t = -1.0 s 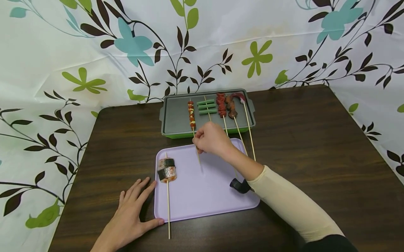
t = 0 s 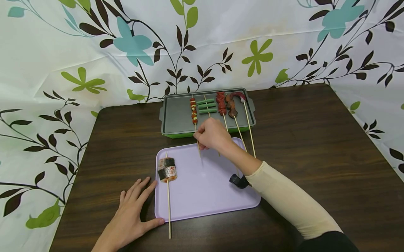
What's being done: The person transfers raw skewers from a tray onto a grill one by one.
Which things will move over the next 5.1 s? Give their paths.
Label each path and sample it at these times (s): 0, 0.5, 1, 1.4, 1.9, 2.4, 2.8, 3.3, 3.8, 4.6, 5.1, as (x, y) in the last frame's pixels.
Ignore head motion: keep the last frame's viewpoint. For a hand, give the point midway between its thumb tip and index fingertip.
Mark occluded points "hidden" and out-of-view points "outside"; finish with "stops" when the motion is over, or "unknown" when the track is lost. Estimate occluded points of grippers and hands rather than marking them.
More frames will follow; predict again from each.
seaweed-wrapped fish skewer: (168, 176) (168, 176) (168, 176) (168, 176) (168, 176) (168, 176) (168, 176) (170, 176) (174, 176) (172, 179) (166, 166)
right hand: (193, 139) (193, 141) (191, 145) (180, 172) (169, 208) (166, 218) (167, 213) (174, 211) (183, 209) (180, 210) (175, 199)

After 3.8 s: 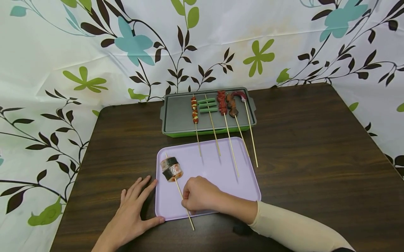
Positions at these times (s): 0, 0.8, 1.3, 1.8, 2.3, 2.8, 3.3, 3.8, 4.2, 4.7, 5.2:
seaweed-wrapped fish skewer: (174, 175) (172, 178) (166, 165) (174, 135) (180, 125) (182, 119) (183, 115) (184, 115) (183, 115) (184, 115) hidden
right hand: (183, 208) (180, 209) (176, 199) (176, 165) (177, 149) (179, 143) (181, 136) stops

